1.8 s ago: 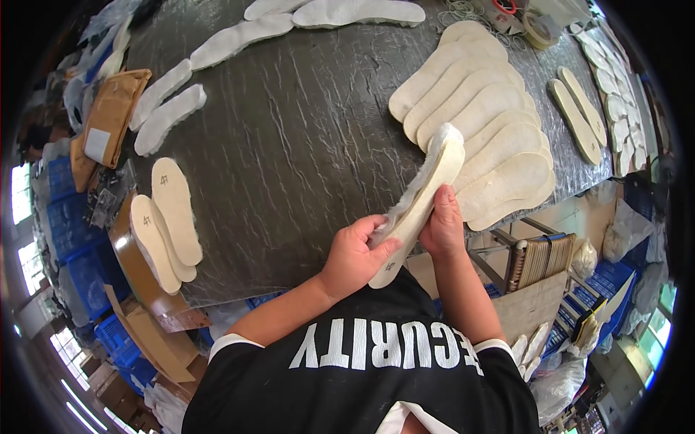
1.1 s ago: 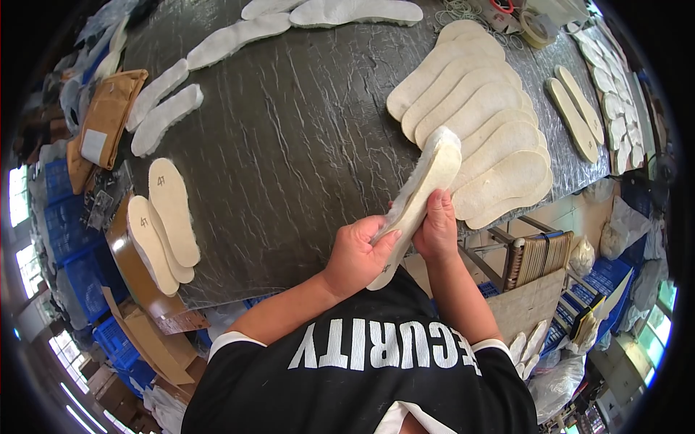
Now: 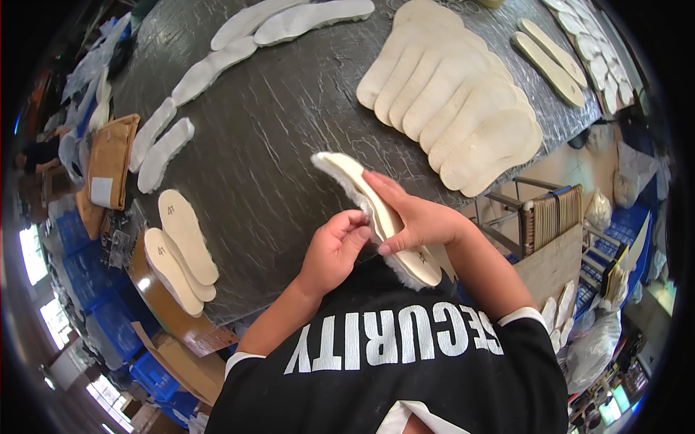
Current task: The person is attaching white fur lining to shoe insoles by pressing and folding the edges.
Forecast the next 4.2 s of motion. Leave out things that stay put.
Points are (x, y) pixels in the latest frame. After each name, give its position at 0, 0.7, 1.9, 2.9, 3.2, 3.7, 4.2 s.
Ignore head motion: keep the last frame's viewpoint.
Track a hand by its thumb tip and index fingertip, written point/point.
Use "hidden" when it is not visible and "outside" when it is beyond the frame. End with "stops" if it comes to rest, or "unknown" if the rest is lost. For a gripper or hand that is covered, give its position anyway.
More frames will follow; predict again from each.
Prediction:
cream insole with white fur lining: (377, 217) (375, 255) (367, 252) (365, 252) stops
left hand: (367, 230)/(370, 223) (366, 262)/(367, 259) (354, 260)/(352, 250) (355, 259)/(350, 252) (355, 251)/(350, 249) (353, 254)/(345, 249) (348, 255)/(343, 253)
right hand: (376, 246)/(370, 170) (373, 243)/(353, 234) (390, 260)/(374, 250) (385, 260)/(382, 251) (384, 255)/(382, 247) (382, 259)/(376, 249) (390, 262)/(376, 255)

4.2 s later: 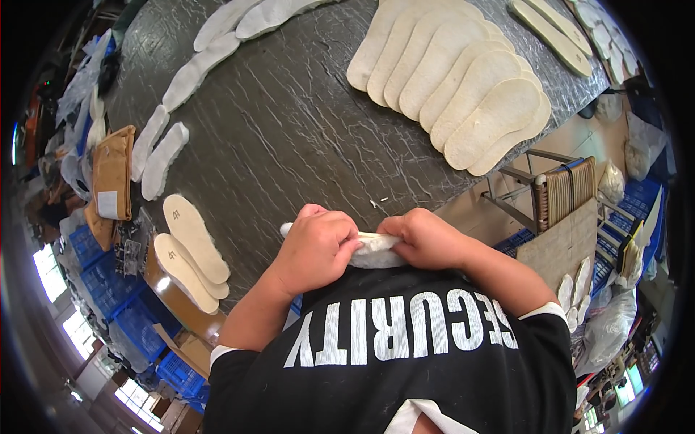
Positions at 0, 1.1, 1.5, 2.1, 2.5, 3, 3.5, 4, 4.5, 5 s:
cream insole with white fur lining: (370, 246) (376, 246) (388, 253) (375, 242) (374, 245) (373, 248) (365, 252) (366, 253) (363, 257) (354, 252)
left hand: (354, 245)/(348, 244) (364, 245)/(366, 243) (374, 247)/(375, 250) (363, 242)/(359, 244) (358, 247)/(357, 239) (363, 248)/(361, 245) (338, 253)/(338, 245) (350, 254)/(347, 253) (344, 254)/(341, 251) (326, 255)/(319, 240)
right hand: (398, 249)/(384, 242) (398, 233)/(383, 215) (390, 240)/(390, 239) (384, 250)/(379, 238) (395, 253)/(384, 242) (383, 259)/(379, 244) (380, 260)/(373, 245) (375, 266)/(374, 249) (375, 267)/(375, 253) (373, 257)/(375, 250)

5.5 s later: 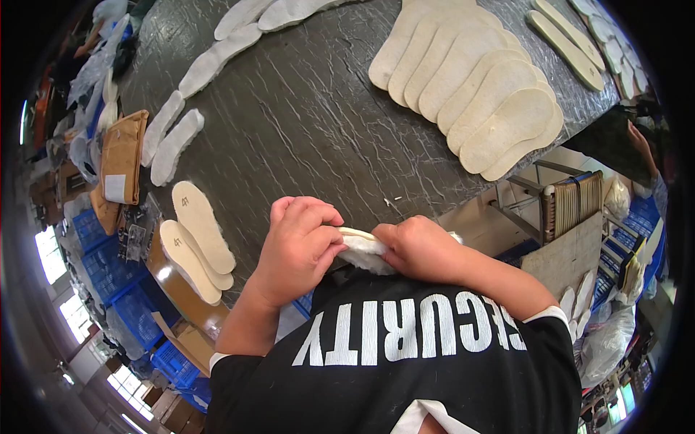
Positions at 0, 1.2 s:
right hand: (382, 255)/(386, 247) (380, 256)/(366, 240)

